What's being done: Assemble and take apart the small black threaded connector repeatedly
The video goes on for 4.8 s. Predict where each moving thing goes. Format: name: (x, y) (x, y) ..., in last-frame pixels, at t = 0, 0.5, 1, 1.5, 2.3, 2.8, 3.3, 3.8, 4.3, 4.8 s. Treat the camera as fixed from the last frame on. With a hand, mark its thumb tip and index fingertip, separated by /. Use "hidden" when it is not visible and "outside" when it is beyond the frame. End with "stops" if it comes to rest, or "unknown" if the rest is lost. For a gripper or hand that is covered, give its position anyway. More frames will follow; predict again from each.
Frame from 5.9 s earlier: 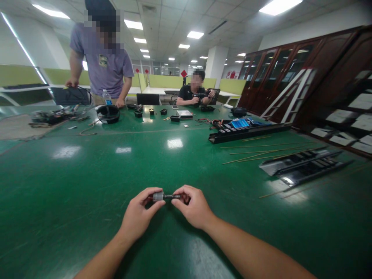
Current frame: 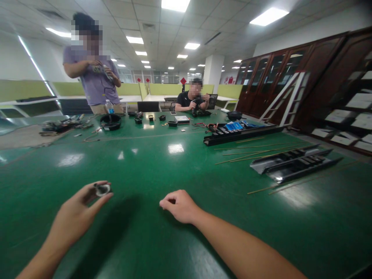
black threaded connector with silver collar: (102, 189) (153, 193) (156, 196) (158, 199) (150, 187) (146, 192) (153, 192) (160, 197) stops
left hand: (121, 192)/(117, 183) (156, 197)/(156, 189) (158, 199)/(157, 188) (158, 202)/(158, 196) (150, 189)/(152, 186) (155, 193)/(149, 187) (156, 195)/(155, 187) (160, 201)/(159, 195) stops
right hand: (162, 203)/(161, 209) (168, 200)/(162, 193) (168, 201)/(163, 191) (166, 203)/(161, 195) (165, 206)/(160, 196) (166, 207)/(160, 197) (164, 206)/(160, 195) (162, 205)/(161, 194) (163, 202)/(162, 198) (164, 202)/(162, 199)

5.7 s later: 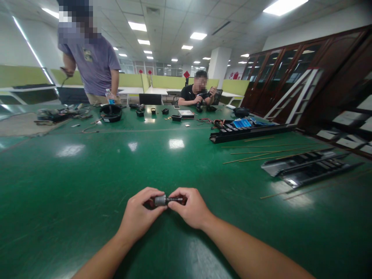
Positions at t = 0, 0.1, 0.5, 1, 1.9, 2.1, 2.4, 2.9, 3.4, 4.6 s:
black threaded connector with silver collar: (164, 201) (164, 201) (165, 200) (164, 200) (163, 199) (163, 198) (163, 197) (162, 196) (161, 195) (160, 193)
left hand: (165, 205)/(164, 196) (166, 205)/(164, 196) (165, 205)/(164, 196) (164, 204)/(164, 197) (164, 203)/(163, 194) (164, 203)/(163, 193) (163, 202)/(162, 193) (162, 201)/(161, 192) stops
right hand: (170, 203)/(168, 202) (170, 203)/(169, 202) (171, 203)/(169, 202) (169, 204)/(169, 202) (170, 201)/(172, 201) (171, 201)/(172, 200) (171, 200)/(172, 199) (172, 199)/(173, 197) (173, 198)/(174, 197) (174, 196)/(176, 196)

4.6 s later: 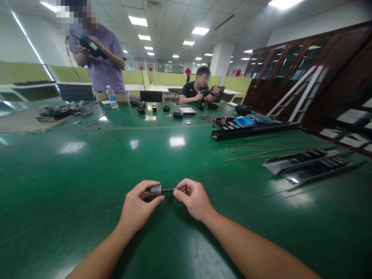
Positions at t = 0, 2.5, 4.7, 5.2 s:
left hand: (163, 195)/(161, 186) (164, 214)/(175, 198) unknown
right hand: (175, 192)/(177, 192) (170, 201)/(171, 201) (169, 207)/(168, 206) (170, 208)/(168, 206)

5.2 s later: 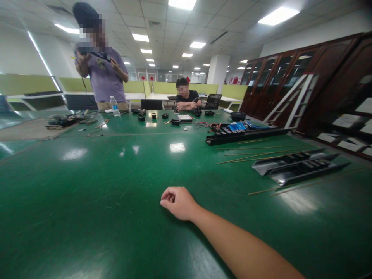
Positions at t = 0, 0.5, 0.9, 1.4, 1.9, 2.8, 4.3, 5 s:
black threaded connector with silver collar: hidden (90, 180) (151, 193) (154, 196) (155, 196) (157, 199) stops
right hand: (164, 203)/(162, 202) (163, 203)/(162, 202) (166, 198)/(165, 191) (166, 201)/(163, 190) (163, 204)/(161, 193) (163, 204)/(160, 196) (161, 204)/(160, 201) (160, 204)/(160, 203)

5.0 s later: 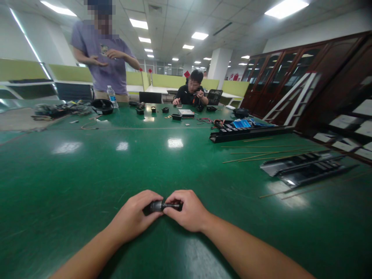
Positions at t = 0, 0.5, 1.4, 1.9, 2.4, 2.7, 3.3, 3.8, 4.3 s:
black threaded connector with silver collar: (161, 205) (161, 205) (159, 204) (159, 203) (158, 201) (157, 201) stops
left hand: (161, 211)/(164, 203) (160, 210)/(163, 202) (159, 209)/(161, 201) (157, 206)/(161, 198) (156, 206)/(160, 197) (156, 205)/(160, 196) (156, 205)/(158, 195) stops
right hand: (166, 210)/(165, 208) (166, 210)/(165, 209) (165, 209)/(166, 206) (166, 207)/(167, 204) (167, 205)/(168, 203) (168, 205)/(169, 203) (170, 203)/(170, 202) stops

